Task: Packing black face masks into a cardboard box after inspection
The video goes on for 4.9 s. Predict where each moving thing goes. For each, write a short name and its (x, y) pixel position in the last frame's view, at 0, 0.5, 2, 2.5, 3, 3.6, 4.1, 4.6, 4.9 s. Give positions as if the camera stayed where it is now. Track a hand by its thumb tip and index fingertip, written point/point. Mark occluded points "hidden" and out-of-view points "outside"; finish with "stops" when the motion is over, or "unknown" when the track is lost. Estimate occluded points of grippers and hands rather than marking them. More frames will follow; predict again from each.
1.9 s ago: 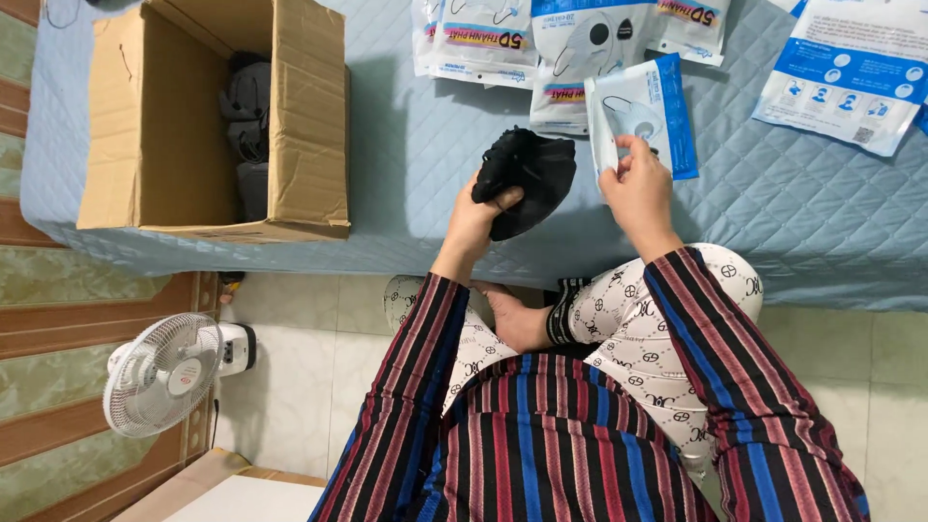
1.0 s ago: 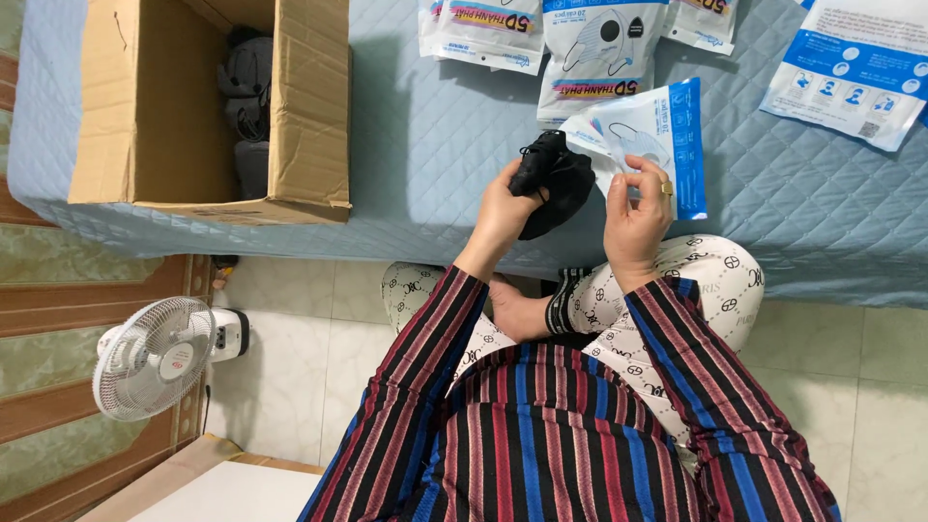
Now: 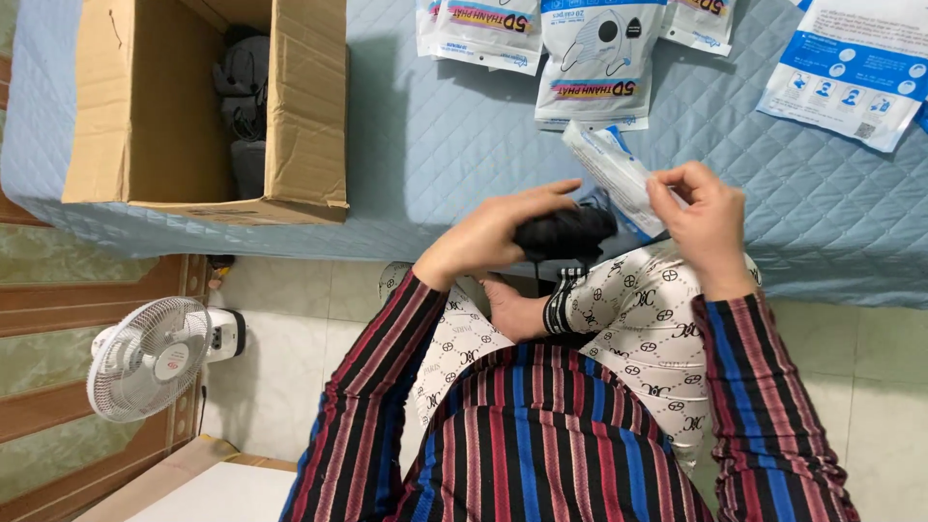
white and blue mask pouch: (616, 178) (607, 195) (669, 117) (652, 128) (628, 143) (584, 137) (597, 69) (597, 82) (637, 8)
small bundle of black masks: (566, 232) (618, 246) (586, 182) (584, 179) (583, 207) hidden hidden hidden hidden
left hand: (528, 254)/(580, 201) (582, 232)/(609, 232) (584, 188)/(563, 160) (597, 177)/(588, 175) (593, 189)/(591, 189) (576, 169)/(578, 155) (566, 143)/(565, 121) (578, 101)/(560, 98) (593, 37)/(583, 26)
right hand: (650, 184)/(659, 180) (642, 203)/(653, 197) (653, 176)/(673, 122) (611, 182)/(630, 143) (596, 188)/(603, 148) (606, 182)/(629, 141) (612, 89)/(650, 82) (630, 96)/(646, 89) (717, 67)/(684, 64)

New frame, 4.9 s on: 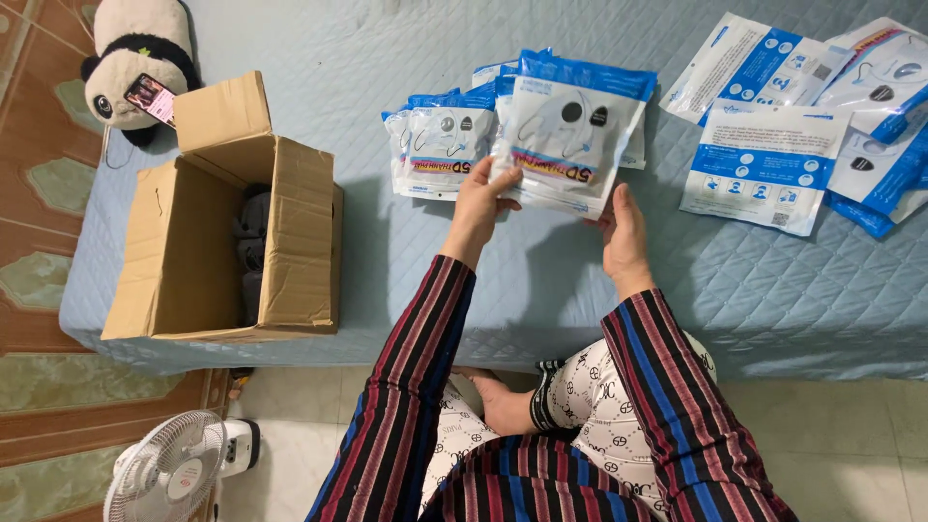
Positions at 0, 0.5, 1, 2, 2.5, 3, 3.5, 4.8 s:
white and blue mask pouch: (570, 135) (514, 89) (569, 92) stops
thick stack of black masks: hidden hidden hidden (280, 212) (297, 206) (239, 189) (178, 214) (536, 237)
left hand: (521, 169)/(514, 161) (490, 113)/(461, 126) (352, 186)/(362, 178) (274, 210)/(263, 187) (285, 215)/(287, 198) (226, 199)/(237, 190) (178, 242)/(153, 187) (516, 262)/(501, 237)
right hand: (624, 181)/(602, 179) (531, 245)/(555, 205) (539, 249)/(563, 205) (417, 337)/(412, 277) (417, 340)/(410, 279) (415, 342)/(408, 280) (410, 342)/(404, 278) (555, 256)/(557, 242)

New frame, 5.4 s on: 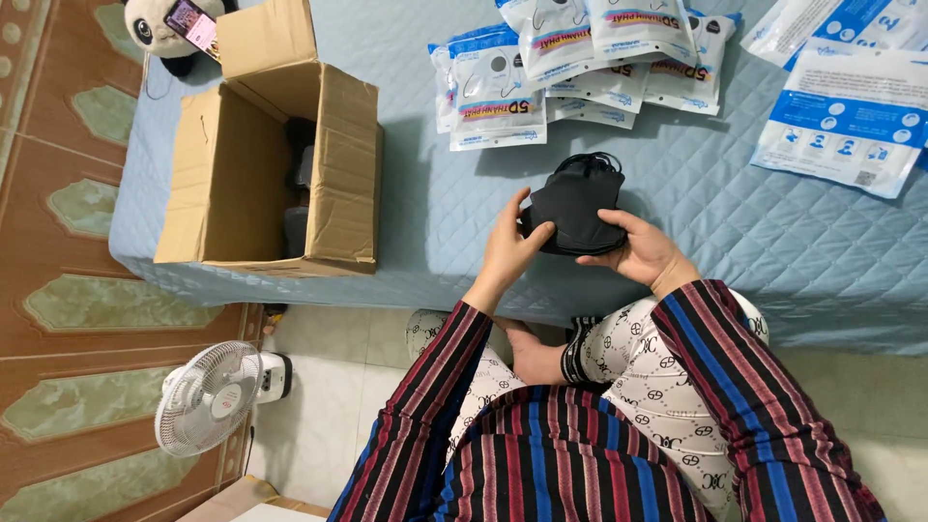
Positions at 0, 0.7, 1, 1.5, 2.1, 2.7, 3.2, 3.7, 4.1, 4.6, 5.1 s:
thick stack of black masks: (577, 207) (596, 195) (597, 186) (571, 211) (576, 210) (581, 207) (588, 196) (575, 213) stops
black face mask: hidden (549, 187) (505, 209) (512, 209) hidden hidden hidden hidden hidden hidden hidden
black face mask: hidden hidden hidden hidden hidden (531, 214) (506, 212) stops
left hand: (553, 225)/(530, 194) (522, 201)/(513, 194) (482, 220)/(475, 222) (496, 216)/(491, 206) (498, 228)/(490, 215) (511, 218)/(507, 213) (481, 231)/(478, 231) (495, 219)/(486, 203) (525, 230)/(515, 213) (527, 231)/(516, 215) (520, 230)/(516, 224)
right hand: (602, 210)/(586, 218) (608, 214)/(600, 200) (624, 204)/(609, 194) (600, 226)/(586, 211) (600, 223)/(592, 212) (591, 226)/(587, 212) (607, 215)/(606, 205) (587, 231)/(586, 213) (583, 235)/(583, 216) stops

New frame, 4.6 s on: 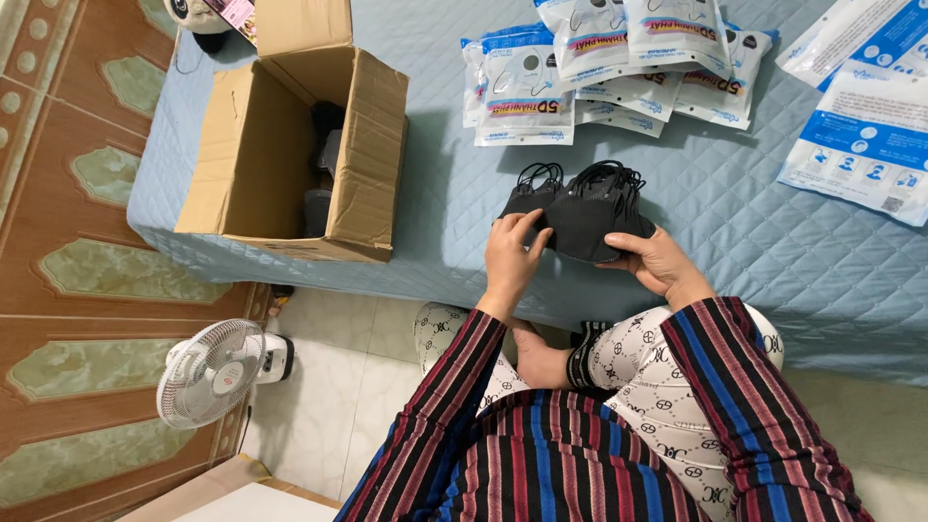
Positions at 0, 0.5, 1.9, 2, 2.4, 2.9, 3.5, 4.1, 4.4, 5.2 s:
thick stack of black masks: (596, 219) (595, 218) (596, 217) (596, 217) (614, 208) (608, 204) (594, 216) (622, 201) (615, 201) (602, 212)
black face mask: hidden hidden hidden hidden (547, 205) (527, 215) (526, 200) hidden hidden hidden
black face mask: hidden hidden hidden hidden hidden hidden hidden (545, 199) (533, 218) (528, 201)
left hand: (550, 229)/(540, 213) (543, 228)/(540, 221) (550, 230)/(542, 211) (546, 227)/(542, 214) (512, 215)/(510, 206) (497, 224)/(497, 219) (544, 220)/(529, 201) (517, 212)/(512, 201) (509, 228)/(500, 211) (557, 229)/(545, 208)
right hand: (604, 237)/(605, 216) (601, 237)/(602, 217) (604, 239)/(604, 217) (605, 238)/(604, 217) (614, 234)/(615, 217) (637, 211)/(623, 209) (606, 238)/(605, 223) (637, 210)/(627, 204) (634, 214)/(631, 203) (612, 227)/(608, 215)

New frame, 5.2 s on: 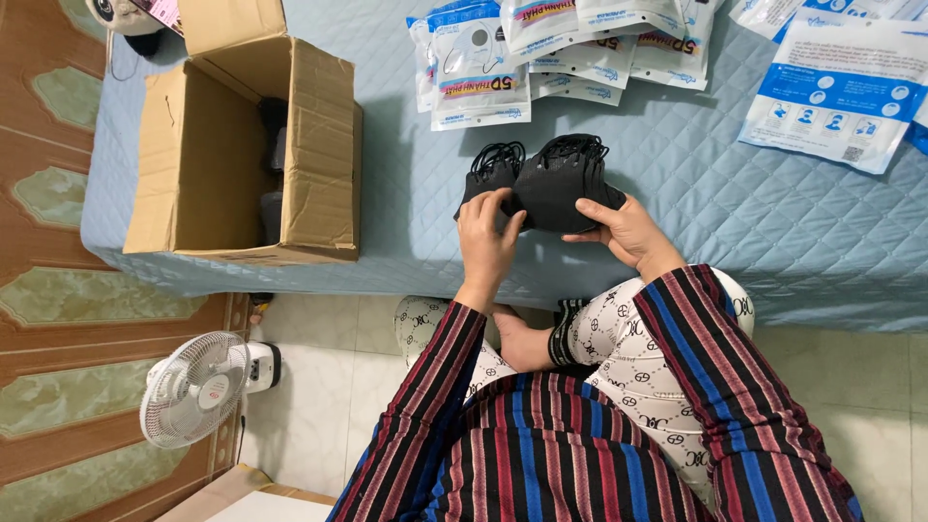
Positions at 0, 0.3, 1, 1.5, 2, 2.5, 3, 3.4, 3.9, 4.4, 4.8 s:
thick stack of black masks: (566, 188) (567, 191) (581, 171) (562, 192) (582, 181) (580, 174) (564, 190) (564, 186) (584, 167) (564, 184) (586, 174)
black face mask: hidden hidden (502, 200) (491, 183) hidden hidden hidden hidden hidden hidden hidden
black face mask: hidden hidden hidden hidden (527, 187) (496, 196) (487, 181) (487, 181) hidden hidden hidden
black face mask: hidden hidden hidden hidden hidden hidden hidden hidden (502, 197) (489, 181) hidden
left hand: (522, 210)/(508, 190) (523, 211)/(513, 197) (473, 211)/(466, 199) (512, 205)/(501, 189) (491, 201)/(488, 193) (470, 212)/(464, 199) (515, 208)/(508, 186) (518, 209)/(513, 200) (474, 213)/(465, 200) (517, 205)/(501, 181) (497, 198)/(491, 184)
right hand: (577, 203)/(572, 190) (577, 202)/(572, 193) (599, 188)/(603, 177) (576, 212)/(579, 193) (591, 188)/(586, 182) (597, 188)/(598, 176) (576, 209)/(576, 195) (577, 205)/(577, 193) (604, 180)/(604, 172) (581, 208)/(584, 194) (585, 194)/(591, 181)

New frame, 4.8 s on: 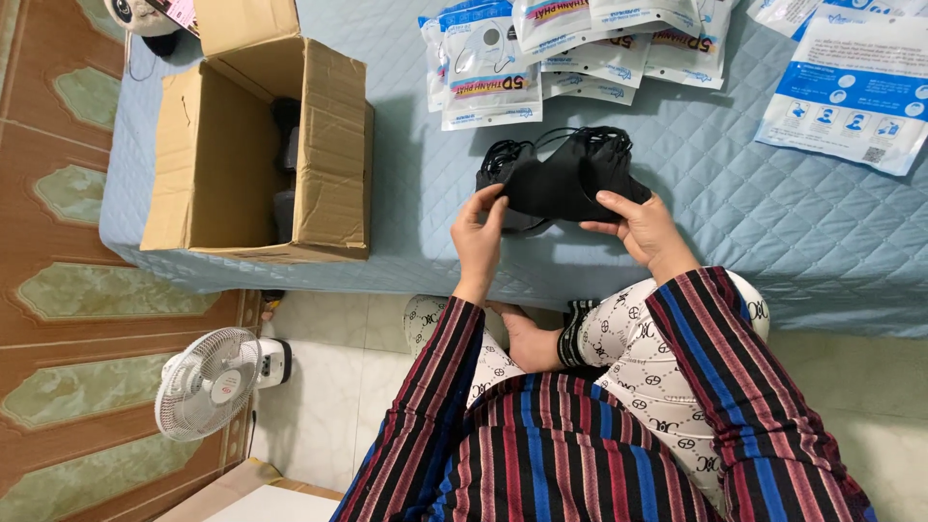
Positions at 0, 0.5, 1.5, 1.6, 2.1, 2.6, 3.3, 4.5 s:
thick stack of black masks: (597, 175) (584, 179) (584, 182) (580, 183) (580, 185) (581, 183) (594, 172) (582, 174)
black face mask: (544, 186) (507, 196) (500, 178) (500, 178) (500, 178) (500, 178) hidden hidden
left hand: (507, 199)/(501, 184) (487, 210)/(470, 194) (523, 203)/(515, 182) (535, 209)/(525, 185) (535, 210)/(529, 202) (530, 206)/(524, 191) (483, 212)/(472, 198) (491, 203)/(481, 185)
right hand: (596, 195)/(602, 182) (595, 199)/(601, 181) (601, 190)/(600, 180) (597, 193)/(595, 182) (605, 188)/(600, 182) (600, 190)/(596, 180) (620, 176)/(611, 173) (609, 197)/(610, 187)

